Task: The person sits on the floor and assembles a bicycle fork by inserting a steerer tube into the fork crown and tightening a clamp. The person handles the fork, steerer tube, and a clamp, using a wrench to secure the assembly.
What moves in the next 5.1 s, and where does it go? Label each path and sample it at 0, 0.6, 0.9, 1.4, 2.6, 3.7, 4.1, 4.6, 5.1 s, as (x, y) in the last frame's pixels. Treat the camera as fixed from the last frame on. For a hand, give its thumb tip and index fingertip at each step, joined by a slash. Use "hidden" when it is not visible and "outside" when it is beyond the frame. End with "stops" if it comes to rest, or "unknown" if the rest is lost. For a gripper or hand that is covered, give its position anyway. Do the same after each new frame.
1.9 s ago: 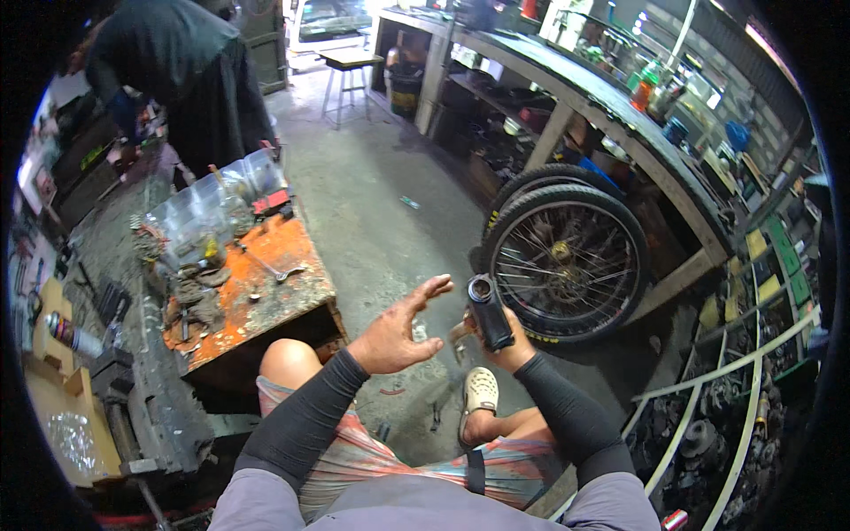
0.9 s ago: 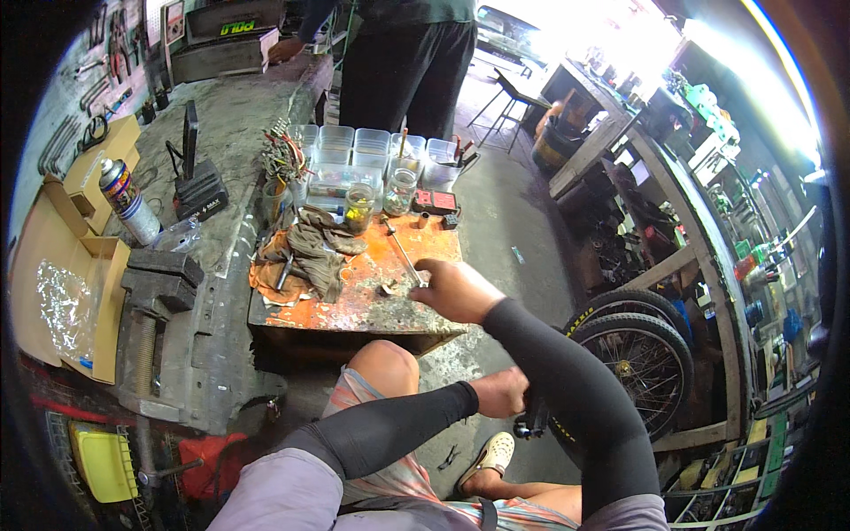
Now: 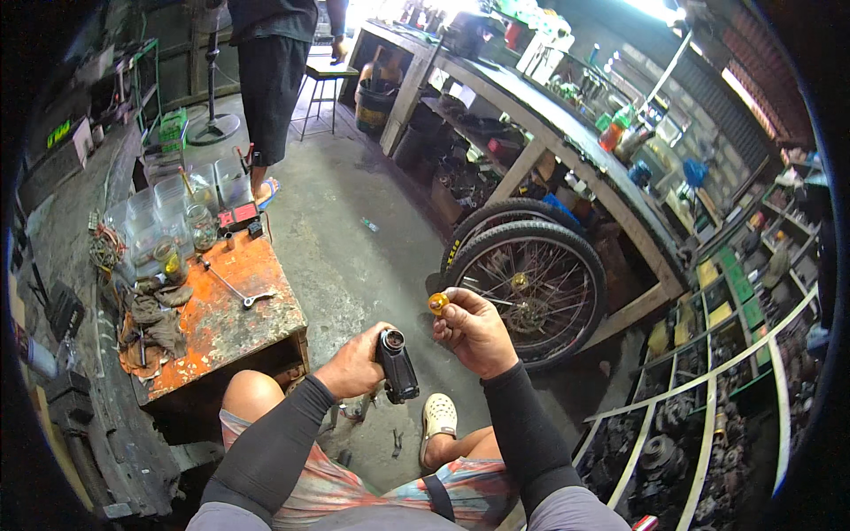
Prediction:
silver bicycle fork with black stem: (388, 368) (417, 384) (422, 388) (433, 392) (432, 392) (427, 372) (428, 377) (423, 372) (422, 365)
small gold top cap with bolt: (438, 304) (452, 355) (448, 360) (452, 364) (448, 362) (443, 340) (443, 345) (441, 342) (462, 334)
left hand: (391, 370)/(397, 342) (424, 381)/(431, 354) (431, 385)/(437, 358) (435, 386)/(442, 360) (434, 386)/(442, 358) (431, 369)/(439, 338) (432, 374)/(440, 339) (424, 371)/(432, 337) (414, 372)/(418, 360)
right hand: (447, 308)/(442, 295) (452, 371)/(456, 352) (456, 374)/(451, 359) (455, 365)/(452, 356) (452, 368)/(451, 357) (443, 340)/(449, 331) (444, 359)/(444, 338) (444, 349)/(442, 332) (461, 340)/(459, 317)

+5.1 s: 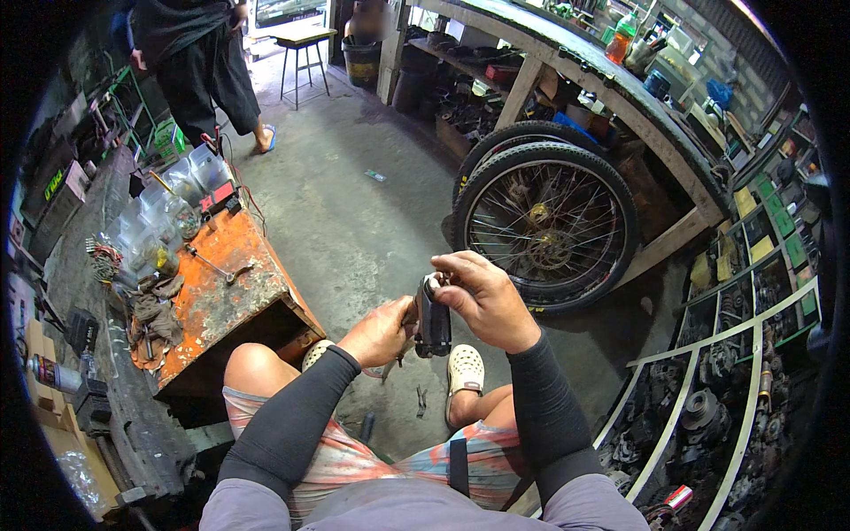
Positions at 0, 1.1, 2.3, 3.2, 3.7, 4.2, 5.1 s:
silver bicycle fork with black stem: (420, 319) (442, 328) (435, 318) (428, 317) (418, 321) (386, 288) (109, 301)
small gold top cap with bolt: (438, 280) hidden (453, 292) (449, 291) (457, 284) (387, 203) hidden
left hand: (411, 327)/(415, 313) (429, 343)/(431, 327) (424, 335)/(423, 318) (421, 333)/(422, 316) (415, 339)/(421, 312) (400, 302)/(382, 279) (70, 262)/(97, 268)
right hand: (439, 288)/(437, 260) (424, 255)/(426, 244) (465, 290)/(458, 280) (457, 286)/(465, 281) (460, 282)/(461, 278) (464, 285)/(478, 232) (477, 275)/(502, 221)

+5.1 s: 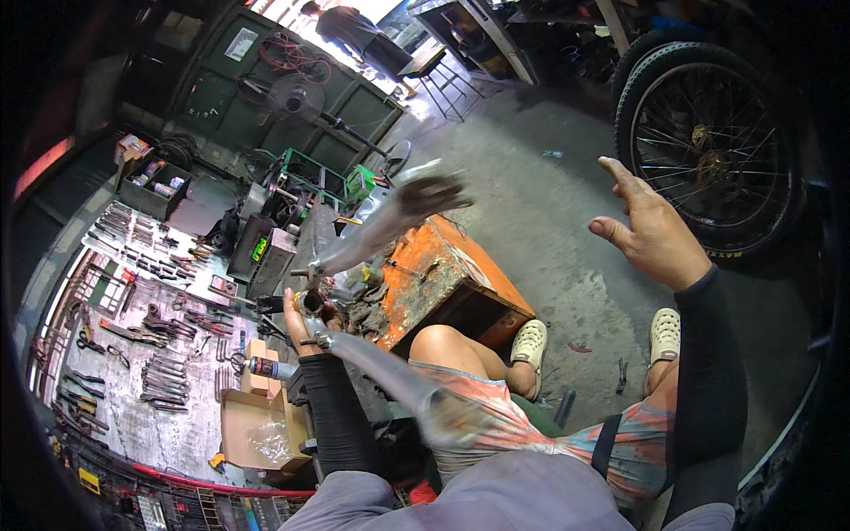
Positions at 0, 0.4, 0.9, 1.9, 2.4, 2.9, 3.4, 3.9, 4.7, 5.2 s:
silver bicycle fork with black stem: (319, 308) (294, 325) (380, 303) (386, 302) (395, 309) (444, 310) (441, 298) (432, 293) (415, 259) (493, 257)
left hand: (282, 289)/(305, 288) (278, 308)/(292, 300) (340, 288)/(368, 284) (347, 282)/(370, 279) (360, 286)/(383, 286) (406, 278)/(425, 282) (403, 267)/(419, 272) (391, 264)/(411, 267) (364, 239)/(386, 239) (466, 230)/(473, 235)
right hand: (593, 223)/(608, 159) (575, 236)/(582, 175) (445, 348)/(411, 322) (484, 355)/(461, 327) (472, 358)/(436, 322) (452, 335)/(432, 315) (450, 329)/(438, 307) (455, 328)/(439, 308) (599, 348)/(586, 325) (578, 312)/(579, 298)

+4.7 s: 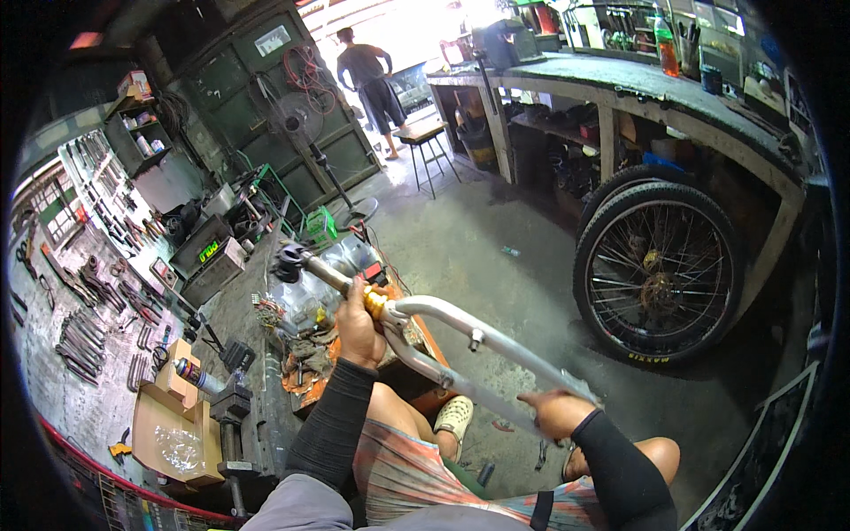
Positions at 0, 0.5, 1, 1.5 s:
silver bicycle fork with black stem: (393, 312) (459, 328) (526, 387) (525, 384)
left hand: (352, 279)/(371, 286) (442, 299)/(445, 305) (522, 400)/(522, 373) (528, 393)/(521, 370)
right hand: (536, 421)/(525, 402) (530, 385)/(532, 375) (532, 353)/(526, 329) (532, 356)/(530, 339)

